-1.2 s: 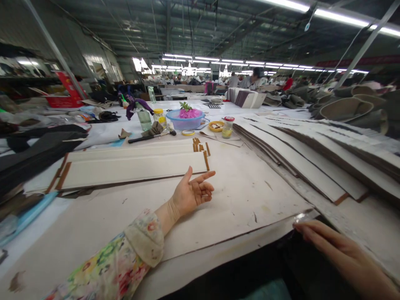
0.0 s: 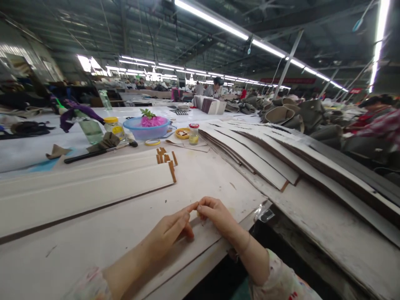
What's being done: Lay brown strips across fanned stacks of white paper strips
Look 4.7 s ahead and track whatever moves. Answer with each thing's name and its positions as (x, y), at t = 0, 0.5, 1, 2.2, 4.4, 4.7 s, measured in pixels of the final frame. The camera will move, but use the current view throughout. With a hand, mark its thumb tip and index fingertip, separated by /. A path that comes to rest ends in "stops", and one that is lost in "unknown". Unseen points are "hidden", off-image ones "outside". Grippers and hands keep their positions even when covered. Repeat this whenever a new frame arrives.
fanned stack of white paper strips: (226, 151) (226, 151) (226, 151) (223, 148) (192, 231) (197, 241)
left hand: (190, 216)/(199, 227) (188, 215)/(193, 205) (188, 219)/(196, 209) (188, 222)/(197, 216) (196, 245)/(204, 221) (199, 253)/(205, 227)
right hand: (197, 208)/(198, 212) (233, 186)/(230, 190) (233, 155)/(236, 146) (237, 156)/(234, 146) unknown

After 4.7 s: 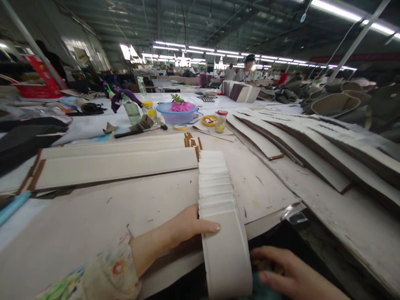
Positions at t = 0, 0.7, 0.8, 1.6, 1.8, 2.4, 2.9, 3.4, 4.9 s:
fanned stack of white paper strips: (221, 221) (225, 223) (225, 224) (226, 227) (227, 227) (228, 228) (229, 226) (226, 224) (222, 223)
short brown strip: hidden hidden hidden (225, 197) (227, 199) (234, 204) (235, 206) (218, 205) (207, 212)
left hand: (223, 231)/(228, 211) (213, 213)/(200, 211) (213, 213)/(200, 212) (225, 210)/(234, 207) (225, 209)/(237, 202) (228, 209)/(236, 207) (228, 214)/(234, 212) (219, 214)/(217, 208) (195, 235)/(208, 217)

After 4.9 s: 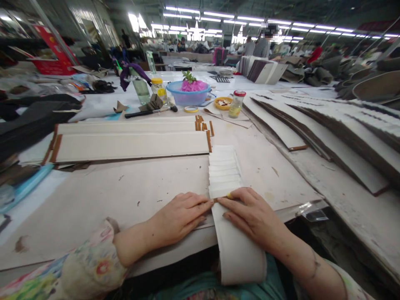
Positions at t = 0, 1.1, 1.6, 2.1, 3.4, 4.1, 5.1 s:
short brown strip: (216, 200) hidden hidden hidden (230, 203) stops
short brown strip: hidden hidden (235, 187) (248, 193) (225, 190) (214, 194) (231, 193)
left hand: (203, 221)/(216, 206) (236, 188)/(238, 179) (231, 190)/(240, 187) (234, 193)/(242, 194) (221, 196)/(222, 198) (212, 200)/(216, 198) (221, 214)/(210, 220)
right hand: (226, 214)/(218, 200) (233, 213)/(224, 202) (235, 213)/(226, 204) (236, 213)/(229, 208) (229, 200)/(225, 196) (229, 204)/(216, 195) (237, 199)/(249, 174)

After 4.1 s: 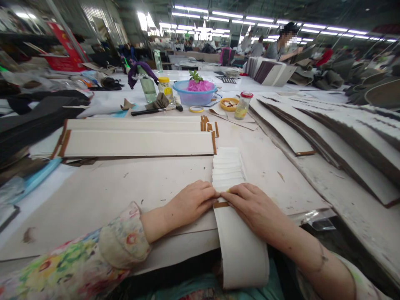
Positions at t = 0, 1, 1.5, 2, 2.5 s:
short brown strip: (219, 195) (237, 196) stops
left hand: (215, 201)/(220, 199) (225, 216)/(213, 221) (225, 216)/(212, 223) (223, 179)/(223, 180) (220, 182)/(218, 184)
right hand: (233, 206)/(220, 196) (241, 201)/(254, 177) (240, 208)/(238, 194) (239, 208)/(234, 210) (239, 208)/(235, 210)

